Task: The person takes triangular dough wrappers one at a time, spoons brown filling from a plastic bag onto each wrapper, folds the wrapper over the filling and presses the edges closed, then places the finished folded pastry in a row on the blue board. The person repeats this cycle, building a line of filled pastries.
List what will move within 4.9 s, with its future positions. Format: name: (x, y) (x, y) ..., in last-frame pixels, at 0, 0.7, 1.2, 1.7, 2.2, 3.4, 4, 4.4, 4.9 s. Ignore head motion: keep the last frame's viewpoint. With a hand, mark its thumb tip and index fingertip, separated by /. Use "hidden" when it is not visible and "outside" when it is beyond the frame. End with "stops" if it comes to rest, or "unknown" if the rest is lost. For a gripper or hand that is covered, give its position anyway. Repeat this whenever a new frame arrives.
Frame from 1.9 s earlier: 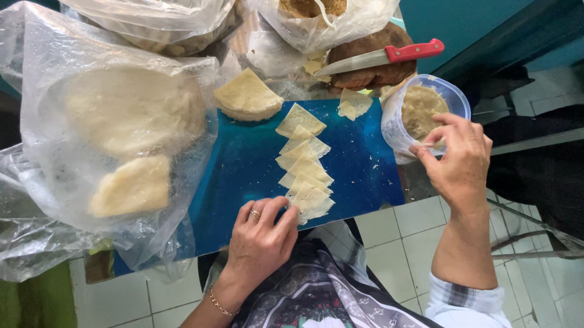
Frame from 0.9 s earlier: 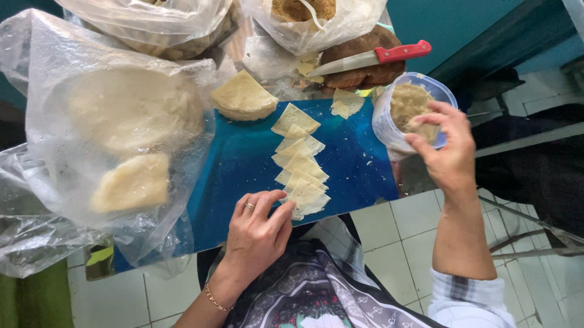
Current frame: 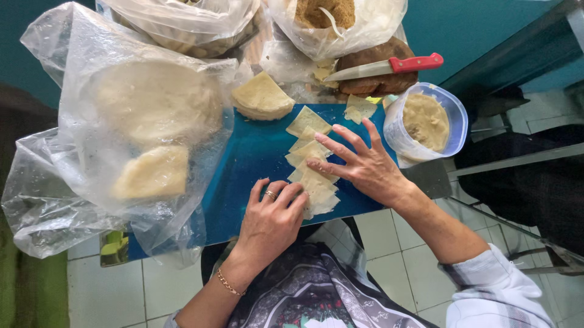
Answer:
left hand: (299, 209)/(304, 196) (293, 171)/(299, 143) (296, 172)/(300, 142) (298, 170)/(300, 145) stops
right hand: (335, 166)/(307, 163) (345, 146)/(310, 146) (312, 175)/(306, 137) (322, 154)/(302, 133) (338, 147)/(321, 132) (311, 139)/(307, 108) (322, 160)/(312, 133) (314, 160)/(313, 127) (343, 195)/(339, 163)

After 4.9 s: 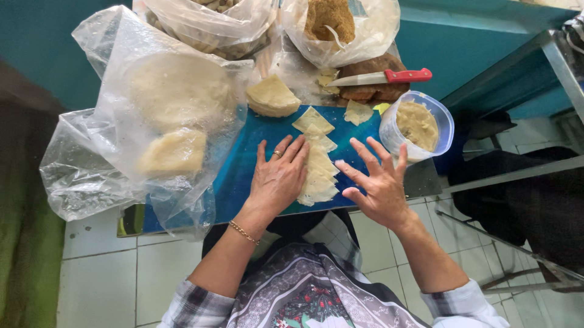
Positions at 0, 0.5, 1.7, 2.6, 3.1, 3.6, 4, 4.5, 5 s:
small white plastic spoon: (333, 34) (333, 34) (335, 37) (348, 29) (344, 63) (333, 185) (330, 192) (348, 147) (326, 16)
left hand: (303, 169)/(305, 144) (306, 177)/(303, 142) (308, 179)/(303, 148) (299, 209)/(301, 185) (285, 202)/(288, 182) (302, 211)/(308, 191) (302, 219)/(313, 202) (312, 213)/(312, 196) (293, 214)/(290, 202)
right hand: (341, 192)/(338, 164) (343, 210)/(332, 184) (343, 43)/(343, 44) (364, 30)/(363, 36) (366, 69)/(358, 77) (350, 188)/(348, 182) (360, 202)/(348, 191) (368, 154)/(366, 148) (339, 23)/(337, 9)

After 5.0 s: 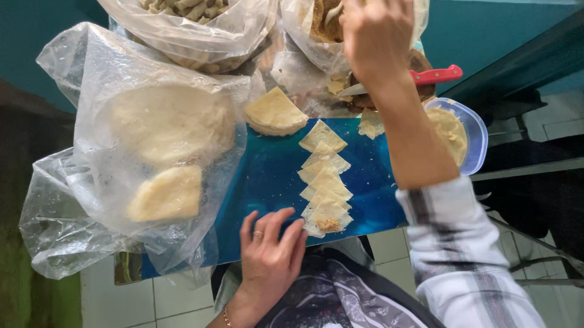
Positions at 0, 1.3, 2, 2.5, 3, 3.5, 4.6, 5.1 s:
small white plastic spoon: (335, 12) (322, 32) (322, 32) hidden hidden hidden hidden hidden
triangular dough wrapper: (327, 221) (326, 223) (323, 213) (323, 210) (326, 209) (327, 210) (326, 196) (327, 184)
left hand: (303, 234)/(300, 222) (313, 235)/(316, 229) (316, 220)/(314, 217) (320, 221)/(318, 217) (320, 207)/(314, 202) (318, 205)/(312, 204) (317, 210)/(318, 202) (312, 222)/(318, 210)
right hand: (350, 16)/(348, 0) (328, 237)/(333, 218) (329, 219)/(327, 212) (325, 213)/(330, 208) (324, 216)/(329, 209) (327, 213)/(333, 204) (332, 199)/(331, 190) (329, 182)/(330, 172)

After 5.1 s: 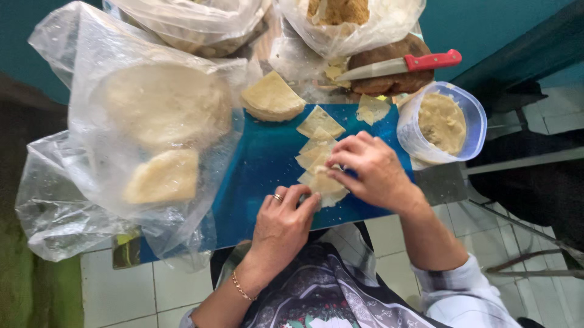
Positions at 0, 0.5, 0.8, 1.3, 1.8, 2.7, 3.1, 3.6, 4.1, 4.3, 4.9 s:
small white plastic spoon: hidden hidden hidden outside (332, 7) (334, 17) (354, 21) (337, 182) (332, 183) (341, 174) (350, 12)
left hand: (311, 210)/(316, 197) (315, 214)/(320, 199) (318, 214)/(321, 201) (315, 209)/(317, 199) (309, 211)/(316, 199) (310, 211)/(315, 199) (306, 209)/(311, 198) (305, 203)/(311, 190) (309, 212)/(321, 192) (308, 214)/(318, 195) (306, 203)/(300, 201)

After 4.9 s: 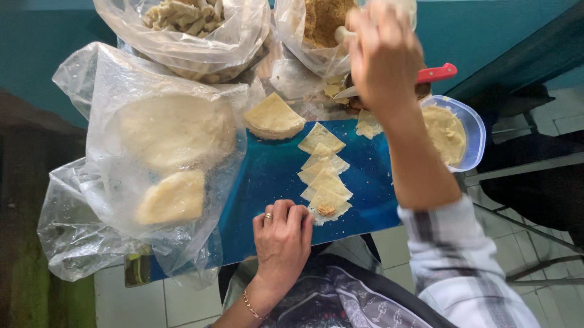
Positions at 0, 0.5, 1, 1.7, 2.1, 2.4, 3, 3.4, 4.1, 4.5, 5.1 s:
small white plastic spoon: (345, 35) (325, 42) (325, 42) (325, 42) (325, 42) (325, 42) (325, 42) (325, 42) (325, 42) (325, 42) hidden
triangular dough wrapper: (328, 208) (325, 204) (326, 208) (328, 211) (328, 213) (329, 220) (329, 219) (329, 222) (332, 223) (339, 216) hidden
left hand: (312, 217)/(305, 215) (315, 218)/(310, 207) (317, 225)/(317, 216) (322, 226)/(319, 223) (320, 220)/(315, 219) (325, 239)/(324, 229) (330, 231)/(325, 229) (326, 230)/(325, 222) (325, 234)/(328, 222) (330, 226)/(328, 220) (200, 6)/outside
right hand: (357, 50)/(354, 41) (339, 210)/(347, 205) (330, 224)/(333, 211) (329, 225)/(332, 221) (332, 227)/(330, 219) (333, 229)/(335, 225) (336, 228)/(336, 222) (340, 225)/(339, 219) (337, 226)/(336, 219) (360, 60)/(357, 58) (321, 38)/(324, 32)

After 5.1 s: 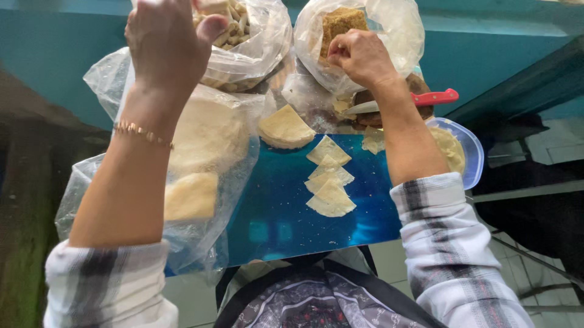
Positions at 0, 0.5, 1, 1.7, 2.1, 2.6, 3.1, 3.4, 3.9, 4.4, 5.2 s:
small white plastic spoon: hidden hidden hidden (361, 95) (346, 194) (352, 200) (376, 38) (352, 59) stops
left hand: (225, 21)/(198, 4) (306, 250)/(307, 232) (314, 232)/(313, 218) (307, 214)/(308, 202) (315, 211)/(323, 196) (304, 216)/(310, 202) (311, 208)/(306, 200) (313, 205)/(308, 201) (316, 207)/(311, 199) (310, 202)/(304, 199) (322, 218)/(322, 206)
right hand: (331, 56)/(334, 51) (362, 47)/(360, 47) (360, 38)/(363, 40) (381, 98)/(375, 104) (361, 194)/(360, 188) (368, 206)/(365, 197) (352, 45)/(355, 43) (348, 154)/(355, 149) (342, 208)/(351, 198) (340, 203)/(345, 201) (335, 214)/(335, 202)

